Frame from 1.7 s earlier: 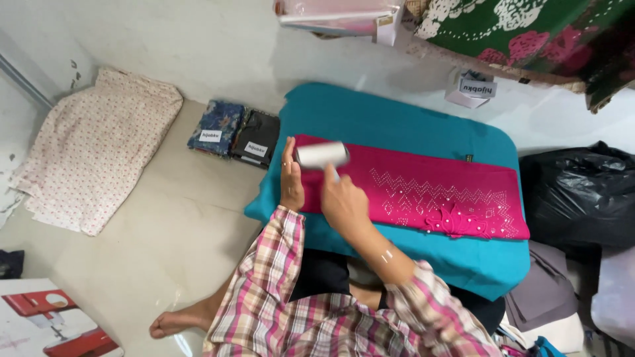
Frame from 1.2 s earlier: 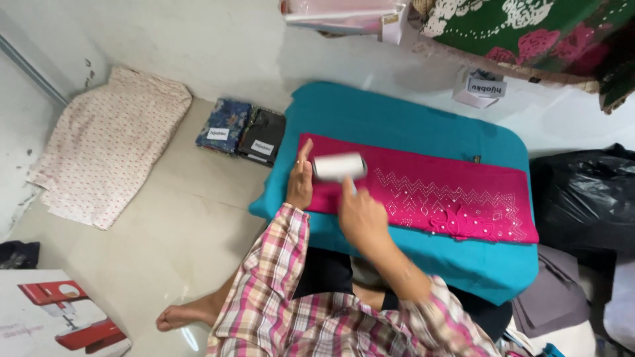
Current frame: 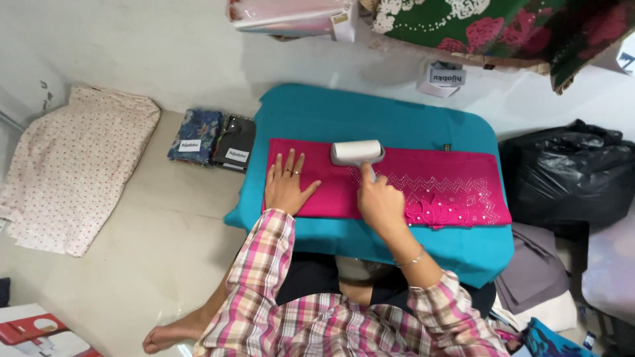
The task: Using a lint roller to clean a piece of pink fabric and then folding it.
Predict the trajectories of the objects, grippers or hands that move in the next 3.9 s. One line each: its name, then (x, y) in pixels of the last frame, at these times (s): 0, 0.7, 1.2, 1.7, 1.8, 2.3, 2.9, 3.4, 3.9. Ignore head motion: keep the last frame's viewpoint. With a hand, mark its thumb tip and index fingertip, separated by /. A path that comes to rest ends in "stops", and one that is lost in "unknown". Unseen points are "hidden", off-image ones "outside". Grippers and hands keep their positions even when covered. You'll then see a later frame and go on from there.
white lint roller with grey handle: (359, 157) (451, 159) (495, 178) (560, 153) (623, 130) (503, 139) (308, 157) (301, 154) (302, 161)
left hand: (319, 183)/(302, 156) (320, 188)/(301, 156) (326, 189)/(302, 155) (322, 188)/(298, 153) (322, 188)/(298, 153) (315, 182)/(297, 155) (278, 168)/(277, 144) (284, 176)/(272, 144) (278, 175)/(269, 143)
right hand: (366, 188)/(369, 165) (450, 187)/(459, 168) (492, 208)/(503, 191) (553, 192)/(576, 170) (602, 177)/(634, 152) (509, 197)/(521, 164) (320, 192)/(318, 166) (313, 185)/(311, 164) (316, 198)/(313, 171)

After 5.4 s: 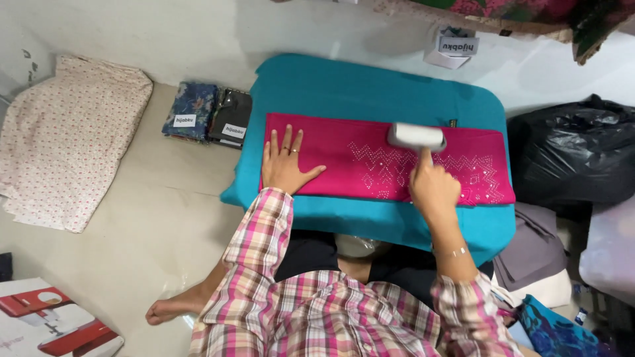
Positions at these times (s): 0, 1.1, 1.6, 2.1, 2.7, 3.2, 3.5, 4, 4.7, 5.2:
white lint roller with grey handle: (419, 140) (502, 139) (339, 172) (341, 172) (305, 167) (310, 162) (309, 150) (319, 176) (322, 181) (309, 133)
left hand: (323, 171)/(301, 132) (323, 173)/(297, 132) (308, 159)/(295, 134) (290, 149)/(278, 126) (267, 156)/(259, 121) (272, 155)/(260, 122) (285, 156)/(273, 125) (285, 155)/(277, 126) (285, 149)/(284, 126) (272, 146)/(266, 125)
right hand: (417, 169)/(424, 152) (496, 168)/(508, 154) (360, 213)/(353, 181) (350, 208)/(349, 180) (323, 190)/(318, 166) (322, 194)/(320, 167) (319, 187)/(320, 159) (332, 214)/(330, 182) (336, 216)/(335, 186) (319, 170)/(321, 143)

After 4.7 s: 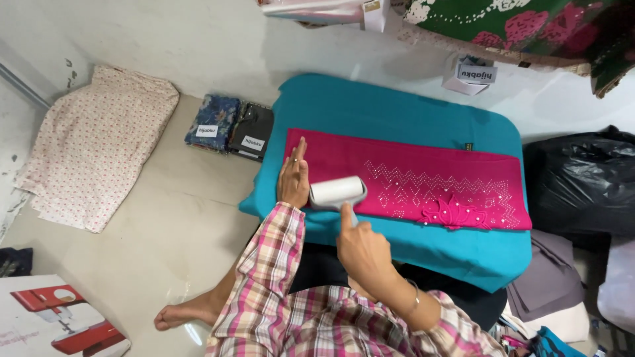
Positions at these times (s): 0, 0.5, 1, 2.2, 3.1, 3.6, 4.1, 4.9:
white lint roller with grey handle: (338, 195) (328, 148) (336, 189) (319, 144) (315, 156) (321, 164) (362, 166) (412, 180)
left hand: (304, 163)/(304, 141) (292, 159)/(286, 138) (303, 171)/(296, 137) (282, 164)/(276, 133) (284, 167)/(264, 137) (292, 165)/(293, 136) (329, 170)/(319, 145) (340, 191)/(318, 149)
right hand: (349, 232)/(351, 202) (335, 185)/(339, 159) (347, 228)/(349, 196) (331, 181)/(330, 154) (329, 186)/(326, 162) (330, 205)/(333, 176) (363, 202)/(371, 174) (423, 211)/(423, 189)

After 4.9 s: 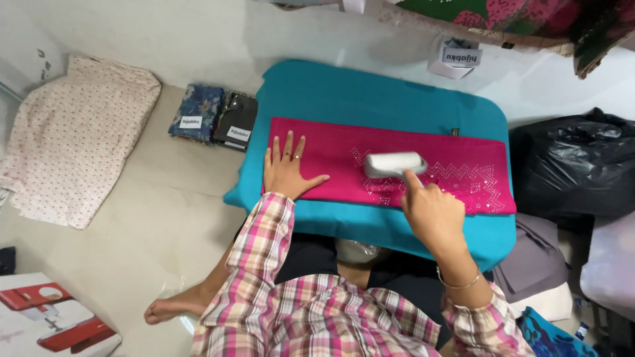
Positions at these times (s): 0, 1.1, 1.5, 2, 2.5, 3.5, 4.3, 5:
white lint roller with grey handle: (398, 167) (494, 169) (446, 161) (342, 155) (320, 165) (310, 170) (305, 143) (309, 163)
left hand: (327, 180)/(304, 138) (325, 180)/(301, 139) (325, 181)/(301, 140) (312, 168)/(303, 141) (305, 162)/(295, 136) (275, 160)/(277, 130) stops
right hand: (409, 197)/(409, 176) (497, 194)/(503, 181) (456, 199)/(457, 174) (352, 193)/(353, 165) (342, 201)/(343, 174) (316, 203)/(318, 178) (310, 181)/(315, 157) (313, 201)/(317, 175)

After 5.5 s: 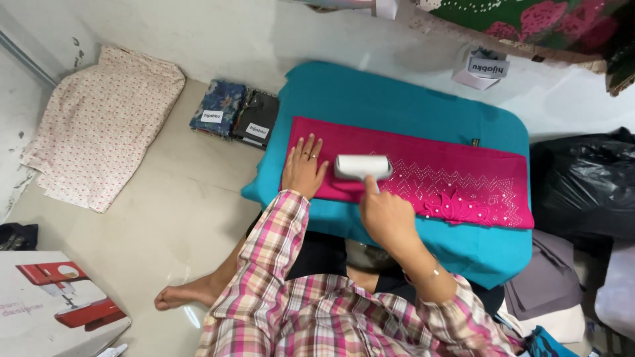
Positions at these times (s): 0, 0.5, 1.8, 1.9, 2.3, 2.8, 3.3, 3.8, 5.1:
white lint roller with grey handle: (364, 171) (416, 167) (494, 164) (498, 167) (507, 169) (509, 174) (475, 146) (385, 142) (405, 149)
pink fabric with rhinestones: (409, 175) (409, 175) (409, 175) (409, 175) (409, 175) (406, 175) (396, 176) (399, 188) (401, 191)
left hand: (326, 163)/(320, 141) (374, 157)/(374, 139) (331, 157)/(325, 132) (331, 157)/(325, 132) (314, 140)/(310, 122) (313, 132)/(315, 129) (335, 208)/(341, 199) (326, 247)/(333, 240) (330, 241)/(339, 233)
right hand: (367, 202)/(372, 179) (421, 197)/(424, 178) (489, 195)/(498, 177) (493, 199)/(502, 181) (502, 200)/(510, 183) (519, 209)/(536, 188) (494, 188)/(506, 158) (407, 171)/(407, 147) (503, 198)/(518, 188)

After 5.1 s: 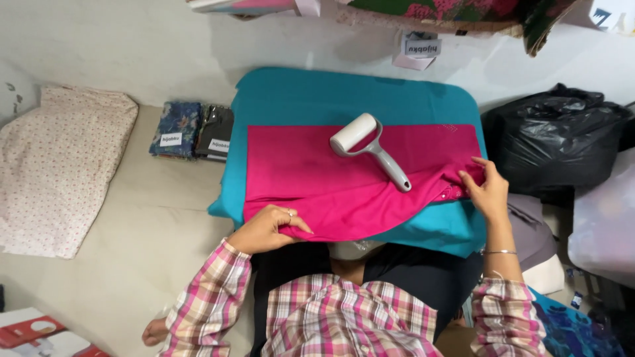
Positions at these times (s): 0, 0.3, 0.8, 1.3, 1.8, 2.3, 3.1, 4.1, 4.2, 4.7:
white lint roller with grey handle: (360, 141) (360, 141) (360, 141) (344, 141) (265, 134) (276, 157) (276, 135) (325, 179) (327, 161) (352, 181)
left hand: (301, 244)/(307, 235) (291, 242)/(307, 236) (292, 258)/(304, 238) (262, 168)/(262, 150) (251, 173)/(241, 142) (254, 175)/(241, 140) (258, 174)/(249, 140) (295, 180)/(283, 153) (300, 184)/(282, 153) (307, 199)/(282, 152)
right hand: (464, 172)/(476, 160) (499, 182)/(501, 172) (478, 218)/(494, 204) (375, 184)/(376, 154) (286, 176)/(283, 146) (289, 202)/(288, 167) (286, 175)/(286, 146) (339, 218)/(340, 188) (339, 195)/(342, 167) (367, 219)/(370, 189)

